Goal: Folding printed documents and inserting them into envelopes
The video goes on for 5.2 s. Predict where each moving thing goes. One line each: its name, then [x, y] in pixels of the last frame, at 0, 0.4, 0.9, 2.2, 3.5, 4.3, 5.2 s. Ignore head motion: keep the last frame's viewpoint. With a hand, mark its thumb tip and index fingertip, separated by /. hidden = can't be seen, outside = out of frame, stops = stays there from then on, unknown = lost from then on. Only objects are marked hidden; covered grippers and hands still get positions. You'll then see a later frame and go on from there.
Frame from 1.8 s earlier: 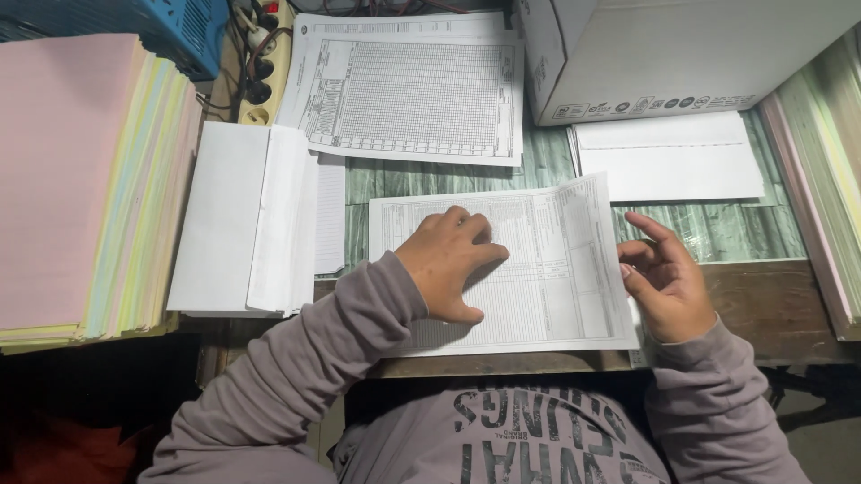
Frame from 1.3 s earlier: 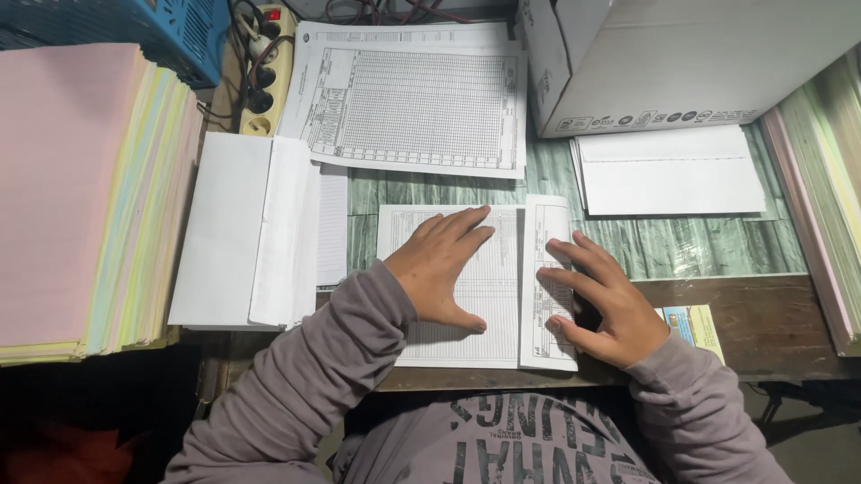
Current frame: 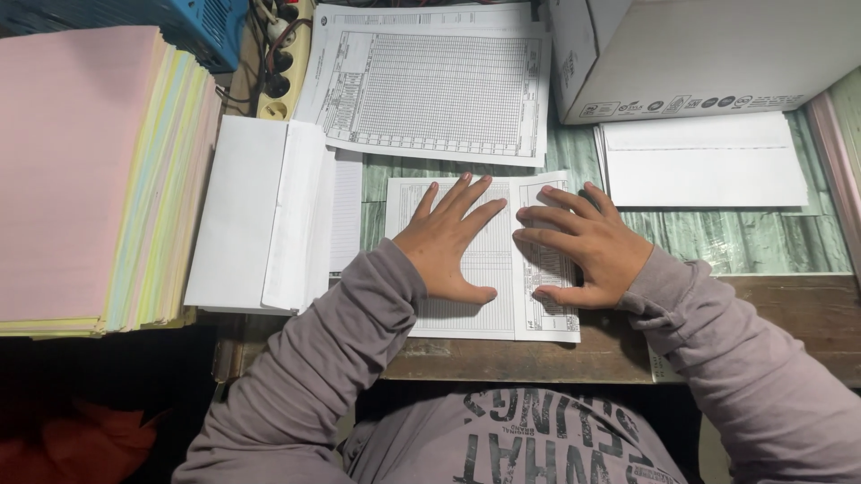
white printed form: [487, 259] [487, 259] [487, 260] [490, 257] [492, 259] [491, 259] [507, 256]
left hand: [498, 296]/[505, 202] [518, 292]/[510, 196] [524, 297]/[514, 200] [523, 295]/[514, 199] [520, 296]/[513, 195] [524, 297]/[513, 200] [529, 274]/[507, 153]
right hand: [536, 295]/[516, 236] [536, 296]/[516, 235] [537, 296]/[517, 237] [530, 264]/[548, 194] [522, 252]/[557, 185] [574, 252]/[582, 210] [567, 253]/[578, 174]

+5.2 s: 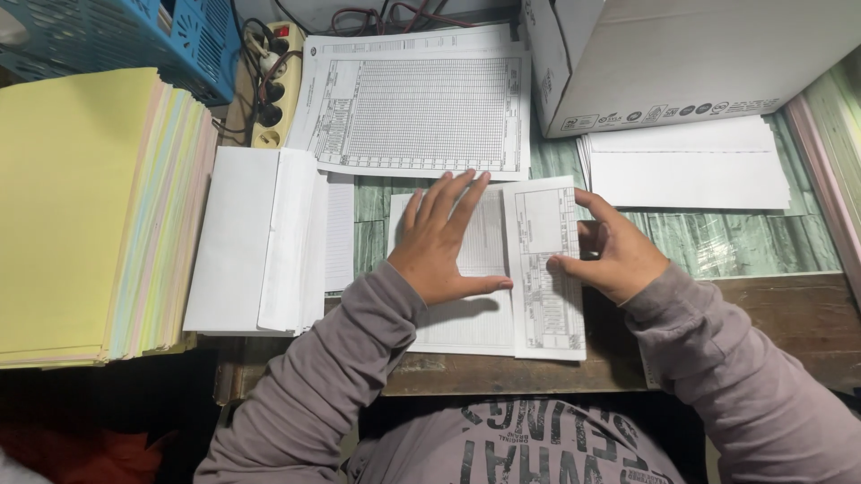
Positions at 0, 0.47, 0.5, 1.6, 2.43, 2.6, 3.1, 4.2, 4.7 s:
white printed form: [492, 272] [518, 230] [520, 231] [510, 270] [491, 269] [492, 268] [488, 268] stops
left hand: [513, 288]/[485, 173] [318, 204]/[390, 136] [306, 193]/[400, 138] [486, 299]/[491, 247] [497, 292]/[490, 223] [498, 289]/[494, 219] [492, 296]/[488, 212] [491, 306]/[488, 217] [491, 316]/[484, 217]
right hand: [552, 265]/[559, 188] [621, 273]/[622, 254] [621, 276]/[619, 260] [567, 270]/[590, 221] [521, 290]/[510, 253] [529, 290]/[521, 243] [530, 297]/[523, 243] [536, 322]/[527, 223] [536, 326]/[527, 224]

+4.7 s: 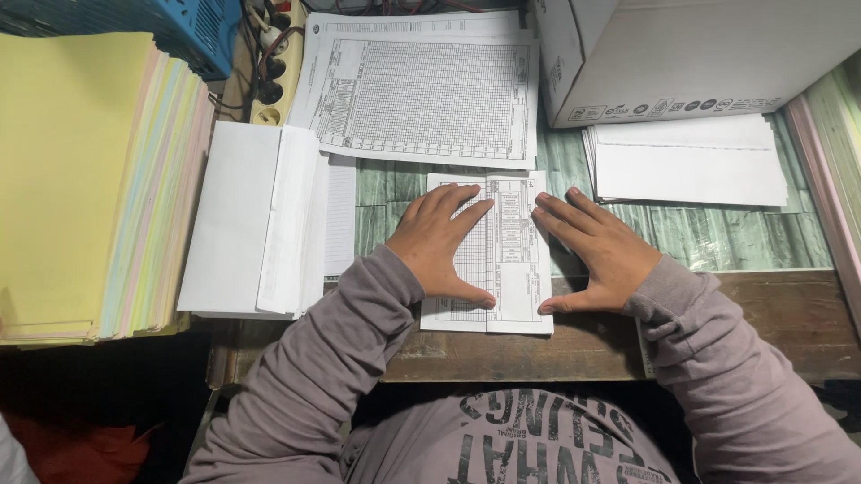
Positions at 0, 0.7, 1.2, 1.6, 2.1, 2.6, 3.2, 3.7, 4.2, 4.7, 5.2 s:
white printed form: [488, 253] [488, 254] [488, 256] [486, 257] [487, 256] [487, 255] [484, 257] [511, 256] [508, 246] [485, 266] [510, 254]
left hand: [495, 303]/[489, 203] [495, 309]/[487, 193] [487, 314]/[489, 189] [486, 316]/[490, 187] [493, 318]/[486, 187] [494, 322]/[487, 182] [489, 328]/[478, 185] [514, 293]/[483, 153] [390, 146]/[443, 164] [471, 234]/[436, 145] [498, 247]/[510, 213]
right hand: [538, 314]/[531, 212] [544, 344]/[540, 255] [561, 365]/[554, 294] [583, 442]/[549, 368] [545, 276]/[536, 246] [541, 217]/[553, 197] [543, 222]/[558, 165] [541, 238]/[545, 176] [577, 280]/[562, 270] [531, 294]/[523, 249] [537, 263]/[529, 224]

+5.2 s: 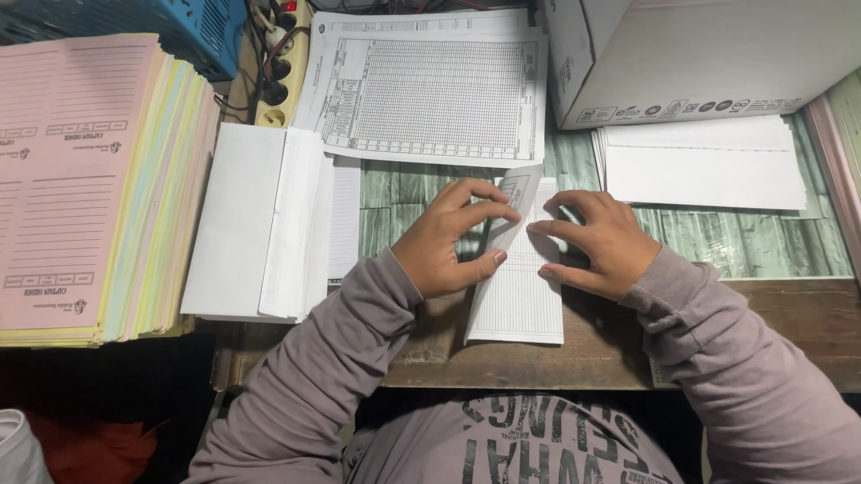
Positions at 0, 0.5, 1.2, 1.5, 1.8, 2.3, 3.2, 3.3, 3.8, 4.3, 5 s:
left hand: [504, 254]/[517, 219] [513, 280]/[513, 208] [527, 279]/[521, 221] [530, 283]/[521, 223] [532, 289]/[525, 220] [534, 286]/[529, 219] [539, 299]/[531, 220] [540, 301]/[530, 219] stops
right hand: [544, 269]/[537, 229] [545, 283]/[541, 222] [554, 304]/[542, 192] [552, 308]/[542, 194] [551, 310]/[542, 197] [555, 310]/[543, 197] [554, 312]/[540, 201] stops

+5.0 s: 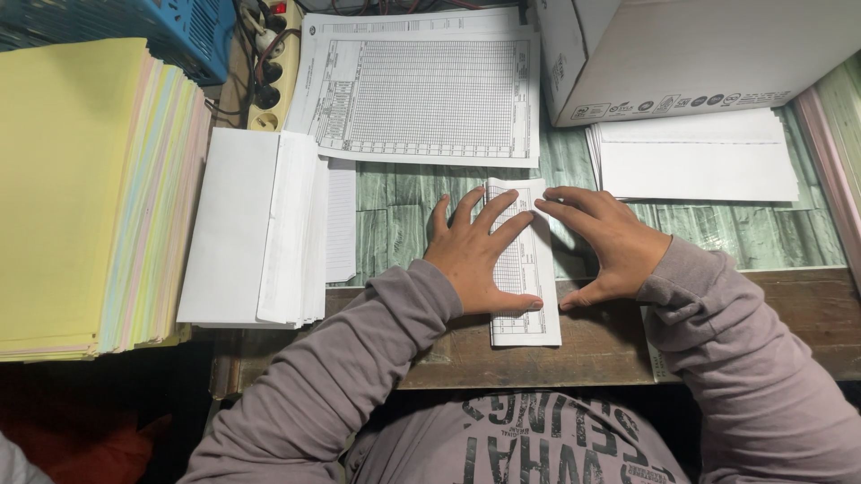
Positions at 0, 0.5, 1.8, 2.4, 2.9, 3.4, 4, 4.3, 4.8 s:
left hand: [540, 304]/[528, 217] [539, 304]/[523, 220] [512, 314]/[495, 193] [513, 332]/[493, 191] [506, 282]/[493, 196] [495, 219]/[494, 177] [493, 207]/[495, 173] [497, 216]/[493, 169] [504, 230]/[488, 170]
right hand: [557, 309]/[536, 201] [538, 248]/[526, 206] [531, 257]/[532, 208] [517, 284]/[488, 248] [513, 330]/[505, 320] [525, 360]/[501, 350] [526, 388]/[500, 382] [614, 189]/[609, 172] [662, 218]/[656, 172]

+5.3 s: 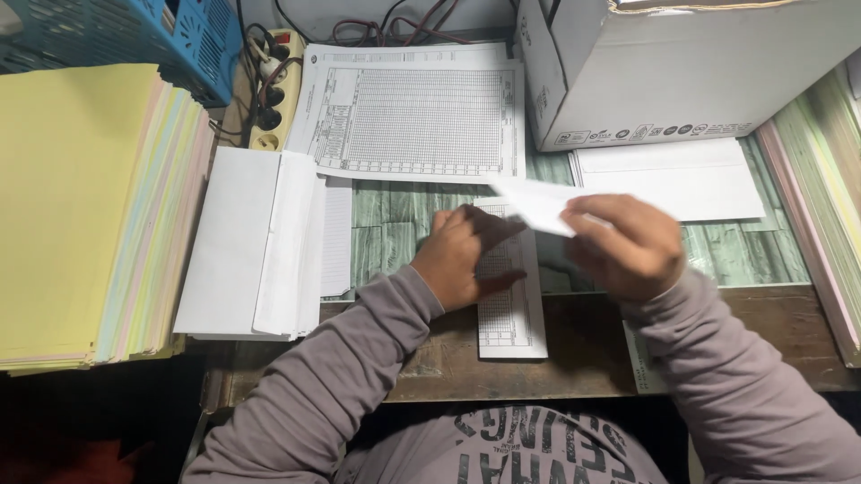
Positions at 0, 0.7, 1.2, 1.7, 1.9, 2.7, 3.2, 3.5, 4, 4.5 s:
white printed form: [510, 278] [510, 278] [510, 278] [510, 278] [510, 278] [510, 278] [510, 278] [510, 278] [513, 278] [522, 306]
white envelope with patterned flap: [554, 208] [506, 234] [500, 234] [499, 252] [496, 248] [512, 230] [511, 228] [516, 231] [448, 202] [462, 207]
left hand: [516, 275]/[517, 231] [517, 239]/[517, 265] [480, 239]/[472, 257] [462, 271]/[468, 269] [464, 254]/[469, 243] [515, 260]/[443, 158] [512, 263]/[447, 147] [505, 265]/[448, 149] [438, 206]/[394, 143] [454, 212]/[403, 149]
right hand: [562, 235]/[565, 225] [548, 245]/[540, 204] [580, 220]/[552, 233] [533, 247]/[526, 208] [532, 254]/[521, 222] [516, 245]/[512, 233] [521, 255]/[514, 246] [527, 245]/[527, 246] [517, 265]/[493, 257] [536, 308]/[513, 272]

